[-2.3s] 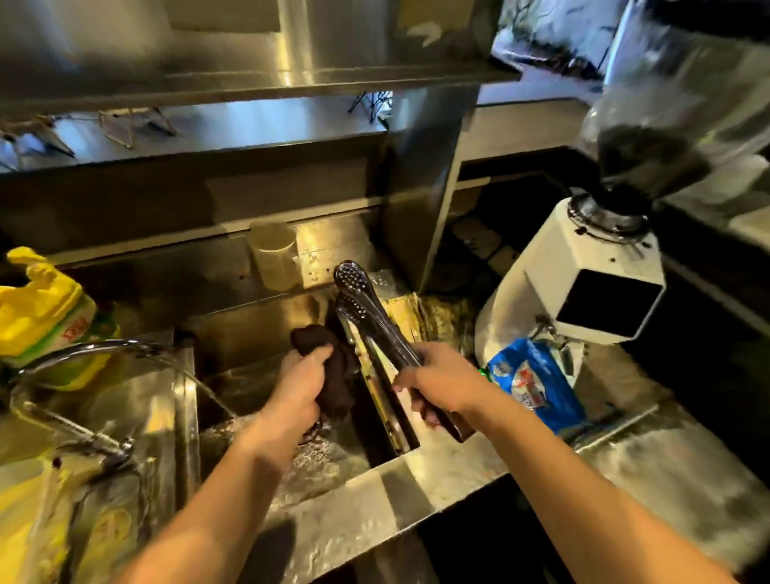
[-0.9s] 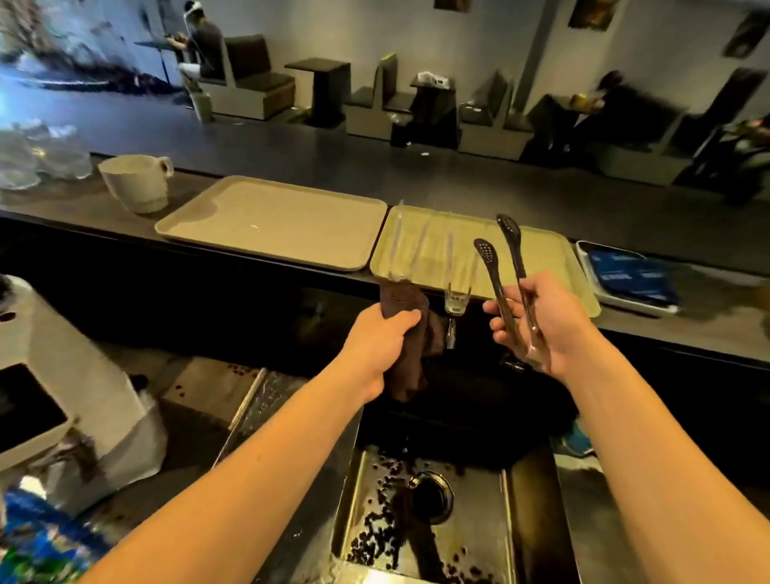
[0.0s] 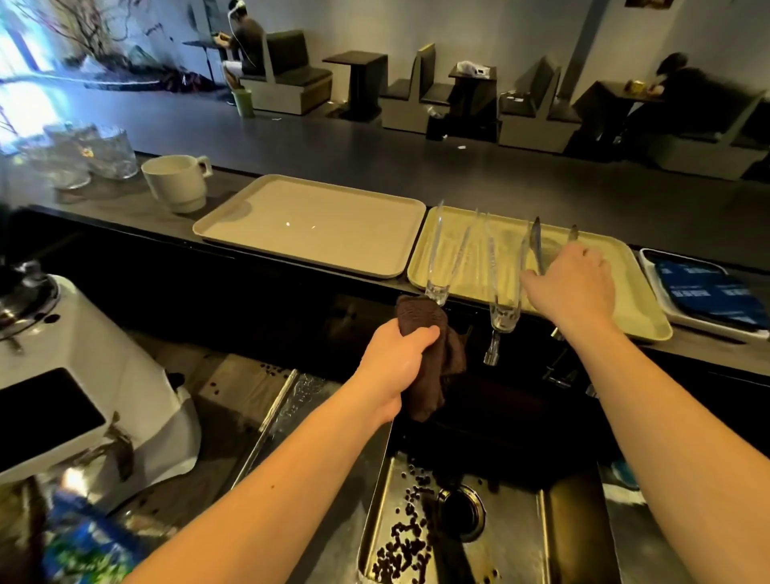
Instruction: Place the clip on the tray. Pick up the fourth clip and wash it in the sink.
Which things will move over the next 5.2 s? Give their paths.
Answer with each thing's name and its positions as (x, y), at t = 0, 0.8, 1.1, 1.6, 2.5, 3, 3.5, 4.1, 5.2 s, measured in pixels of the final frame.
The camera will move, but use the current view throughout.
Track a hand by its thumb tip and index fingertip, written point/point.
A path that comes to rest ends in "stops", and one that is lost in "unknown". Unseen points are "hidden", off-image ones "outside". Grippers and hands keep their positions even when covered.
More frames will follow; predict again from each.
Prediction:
dark brown cloth: (428, 355) outside outside outside outside outside hidden outside outside
left hand: (434, 327)/(441, 328) (32, 560)/(55, 542) outside outside outside unknown
right hand: (526, 269)/(561, 261) (41, 532)/(29, 552) outside outside outside outside outside outside outside

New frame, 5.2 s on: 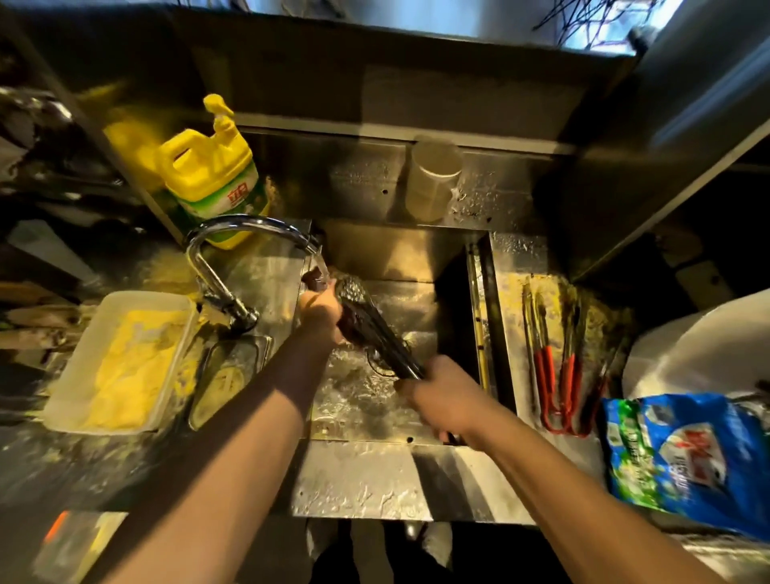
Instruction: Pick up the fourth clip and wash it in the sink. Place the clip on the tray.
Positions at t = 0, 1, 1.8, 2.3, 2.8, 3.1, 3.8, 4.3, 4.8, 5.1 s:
dark brown cloth: (346, 315) (333, 303) (347, 303) (367, 317) (329, 313) (363, 342) (550, 328) outside outside hidden
steel tongs with perforated tips: (391, 349) (374, 336) (382, 330) (380, 321) (421, 314) (418, 289) (695, 337) outside hidden hidden
left hand: (345, 290)/(346, 295) (337, 295)/(351, 292) (355, 298)/(363, 293) (359, 300)/(365, 292) (333, 300)/(327, 310) (367, 319)/(367, 322) (571, 312)/(570, 306) outside unknown
right hand: (398, 384)/(399, 389) (382, 365)/(376, 359) (382, 358)/(378, 354) (387, 354)/(384, 358) (421, 346)/(417, 343) (447, 331)/(436, 294) (673, 400)/(672, 400) outside unknown

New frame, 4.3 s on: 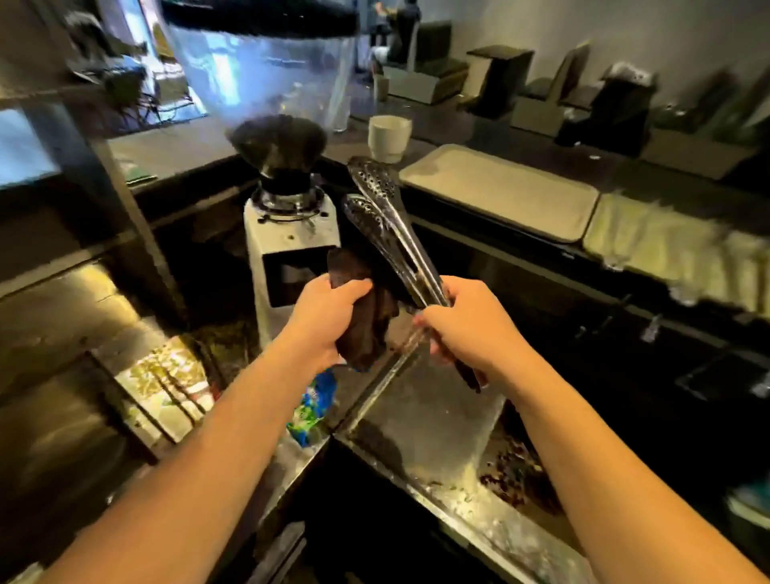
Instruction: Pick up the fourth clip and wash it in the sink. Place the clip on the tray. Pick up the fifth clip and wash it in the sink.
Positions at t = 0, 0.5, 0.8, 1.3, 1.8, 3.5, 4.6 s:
dark brown cloth: (365, 311) (612, 329) (668, 351) (657, 348) (638, 346) (146, 481) outside
steel tongs with perforated tips: (411, 261) (737, 302) outside outside outside hidden hidden
red-handled steel tongs: hidden hidden hidden hidden hidden (194, 401) outside
left hand: (369, 287)/(372, 286) (629, 308)/(636, 309) (685, 328)/(689, 333) (671, 327)/(677, 329) (650, 327)/(657, 328) (139, 454)/(139, 454) outside
right hand: (420, 319)/(421, 314) (728, 300)/(676, 304) outside outside (751, 282)/(752, 292) (214, 420)/(218, 414) outside

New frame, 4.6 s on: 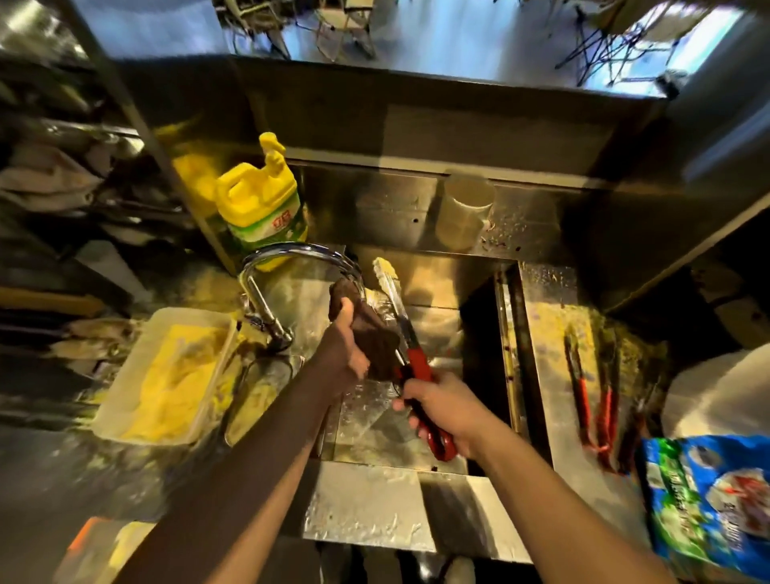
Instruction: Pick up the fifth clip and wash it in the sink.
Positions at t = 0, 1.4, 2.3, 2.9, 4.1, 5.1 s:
dark brown cloth: (368, 330) (398, 334) (394, 322) (399, 331) (392, 313) (361, 311)
red-handled steel tongs: (411, 355) (436, 357) (449, 350) (447, 361) (444, 355) (455, 368)
left hand: (350, 297)/(384, 305) (399, 305)/(400, 302) (367, 292)/(396, 297) (381, 300)/(404, 312) (392, 300)/(390, 298) (358, 295)/(352, 299)
right hand: (402, 395)/(396, 392) (436, 386)/(436, 390) (434, 370)/(464, 345) (450, 383)/(439, 380) (437, 404)/(439, 403) (460, 418)/(462, 418)

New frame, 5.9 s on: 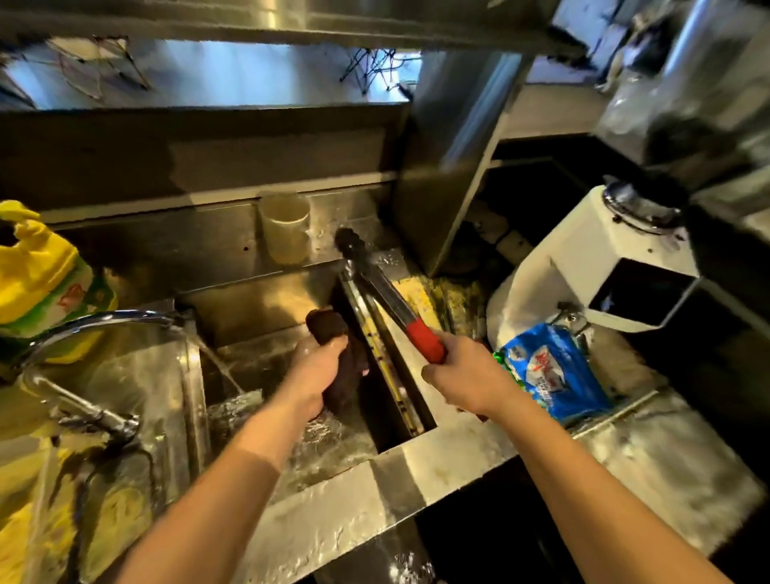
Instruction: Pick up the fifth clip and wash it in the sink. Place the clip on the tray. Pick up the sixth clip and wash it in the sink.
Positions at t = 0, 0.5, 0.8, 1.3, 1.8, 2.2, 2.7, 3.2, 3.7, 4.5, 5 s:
dark brown cloth: (339, 361) (619, 365) outside outside outside outside (566, 408) (455, 390) (423, 388) (250, 388) (243, 372)
red-handled steel tongs: (415, 330) (715, 343) outside outside outside outside outside hidden hidden hidden hidden
red-handled steel tongs: (443, 341) (443, 341) (443, 341) (443, 341) (443, 341) (443, 341) (443, 341) (443, 341) (443, 340) (310, 359) (266, 375)
left hand: (346, 340)/(349, 339) (634, 344)/(641, 356) outside outside outside outside (582, 391)/(579, 394) (458, 375)/(459, 375) (420, 360)/(416, 359) (222, 374)/(246, 365) (241, 352)/(251, 342)
right hand: (425, 370)/(413, 347) (730, 417)/(713, 388) outside outside outside outside (631, 368)/(643, 383) (490, 363)/(487, 365) (445, 355)/(443, 342) (318, 389)/(309, 385) (273, 406)/(274, 405)

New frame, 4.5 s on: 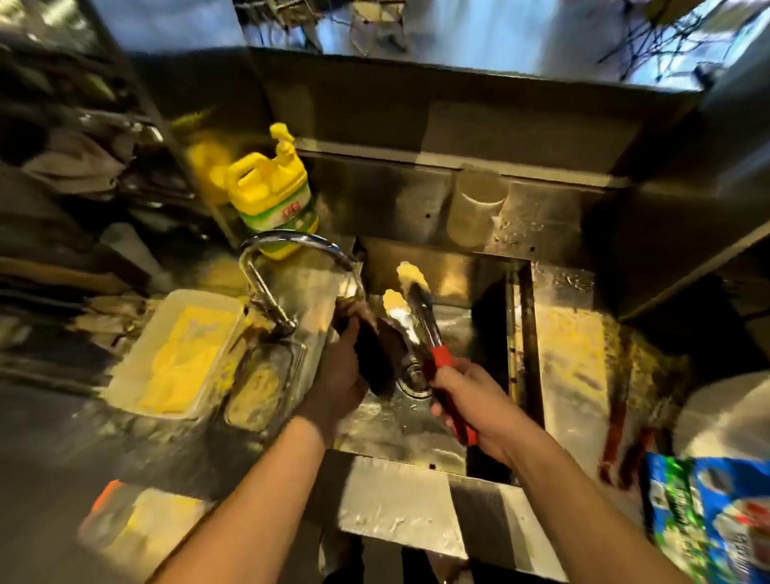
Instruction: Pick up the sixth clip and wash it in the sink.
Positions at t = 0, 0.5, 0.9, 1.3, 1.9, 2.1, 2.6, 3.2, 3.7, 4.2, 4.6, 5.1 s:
dark brown cloth: (371, 347) (371, 330) (382, 330) (382, 341) (366, 316) (369, 319) (361, 333) (372, 331) (383, 327) (375, 328) (376, 329) (356, 350)
red-handled steel tongs: (433, 349) (387, 344) (399, 341) (401, 347) (429, 347) (417, 349) (386, 354) (387, 340) (393, 341) (388, 339) (385, 342) (443, 356)
left hand: (354, 323)/(376, 325) (377, 311)/(388, 306) (384, 309)/(388, 306) (376, 311)/(381, 310) (351, 288)/(379, 296) (349, 289)/(374, 298) (361, 314)/(375, 318) (367, 308)/(374, 307) (372, 309)/(386, 305) (360, 307)/(376, 303) (358, 306)/(362, 308) (360, 327)/(358, 336)
right hand: (428, 382)/(422, 374) (382, 375)/(383, 376) (390, 371)/(389, 368) (388, 376)/(386, 378) (421, 354)/(418, 369) (396, 377)/(424, 344) (377, 387)/(378, 385) (376, 370)/(379, 371) (381, 373)/(382, 369) (370, 366)/(373, 369) (368, 372)/(370, 374) (431, 388)/(431, 390)

